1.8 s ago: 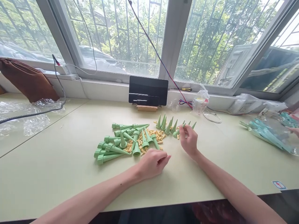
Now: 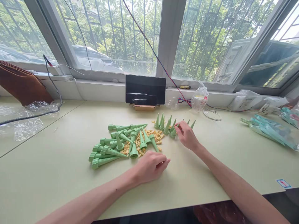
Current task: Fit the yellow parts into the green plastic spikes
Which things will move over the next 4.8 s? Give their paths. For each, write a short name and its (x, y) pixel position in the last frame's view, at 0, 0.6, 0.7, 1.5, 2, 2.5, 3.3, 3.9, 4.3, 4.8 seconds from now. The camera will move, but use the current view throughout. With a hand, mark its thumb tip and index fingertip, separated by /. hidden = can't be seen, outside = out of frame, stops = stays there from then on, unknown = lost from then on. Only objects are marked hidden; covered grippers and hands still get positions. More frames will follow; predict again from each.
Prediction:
green plastic spike: (154, 142) (154, 142) (154, 142) (154, 142) (154, 142) (154, 142) (156, 139) (160, 137) (160, 137) (154, 139)
left hand: (168, 160)/(158, 169) (168, 161)/(158, 170) (168, 161)/(158, 169) (167, 171)/(164, 178) (163, 167)/(173, 168) (165, 167)/(171, 169) (165, 167)/(168, 171) (165, 163)/(171, 165) (159, 148)/(159, 138) (158, 143)/(154, 132)
right hand: (176, 127)/(175, 130) (180, 125)/(181, 120) (182, 125)/(183, 122) (163, 139)/(162, 139) (156, 140)/(155, 136) (155, 145)/(151, 135) (156, 142)/(154, 135) (160, 137)/(162, 133) (160, 140)/(163, 136) (164, 140)/(162, 138)

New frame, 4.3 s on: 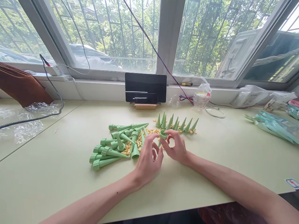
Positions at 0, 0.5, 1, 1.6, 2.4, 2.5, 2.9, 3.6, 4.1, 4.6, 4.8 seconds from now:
green plastic spike: (162, 137) (156, 139) (155, 141) (159, 144) (161, 145) (162, 146) (164, 148) (168, 150) (159, 144) stops
left hand: (161, 148)/(161, 138) (160, 143)/(156, 132) (159, 144)/(156, 133) (161, 147)/(159, 135) (164, 149)/(164, 138) (165, 150)/(165, 139) (167, 153)/(168, 141) (168, 155)/(170, 144) (163, 145)/(160, 135) (163, 144)/(160, 135) (162, 142)/(158, 134)
right hand: (162, 140)/(165, 135) (166, 140)/(164, 137) (162, 146)/(162, 145) (163, 145)/(164, 147) (163, 146)/(159, 145) (163, 147)/(160, 146) (165, 146)/(160, 145) (165, 133)/(165, 133) (164, 136)/(164, 132) (165, 135)/(164, 132) (168, 135)/(165, 133)

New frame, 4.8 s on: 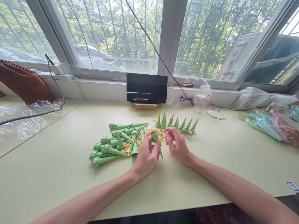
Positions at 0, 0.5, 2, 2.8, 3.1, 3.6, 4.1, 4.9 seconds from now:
small yellow valve part: (164, 132) (163, 134) (162, 137) (162, 137) (162, 138) (161, 138) stops
left hand: (161, 141)/(158, 133) (161, 140)/(157, 129) (163, 141)/(160, 133) (164, 142)/(161, 134) (164, 142)/(161, 133) (167, 146)/(160, 131) stops
right hand: (167, 135)/(164, 133) (168, 137)/(163, 136) (166, 137)/(163, 141) (165, 137)/(162, 138) (165, 137)/(162, 138) (164, 138)/(162, 138) (164, 140)/(162, 139) (163, 140)/(161, 140)

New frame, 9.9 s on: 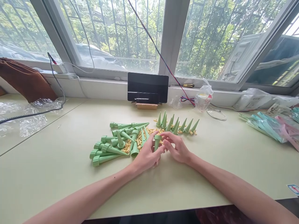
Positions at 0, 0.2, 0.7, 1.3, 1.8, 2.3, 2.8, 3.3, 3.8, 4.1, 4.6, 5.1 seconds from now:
left hand: (165, 145)/(160, 132) (165, 145)/(161, 132) (167, 146)/(163, 135) (169, 146)/(164, 136) (167, 146)/(163, 136) (166, 144)/(163, 134) (166, 145)/(164, 135) (165, 142)/(160, 132) (163, 141)/(162, 134) stops
right hand: (164, 142)/(159, 138) (162, 144)/(159, 138) (160, 146)/(158, 141) (160, 148)/(159, 142) (159, 150)/(158, 141) (162, 145)/(158, 136) (161, 147)/(156, 137) (162, 141)/(159, 134) (162, 137)/(160, 133) stops

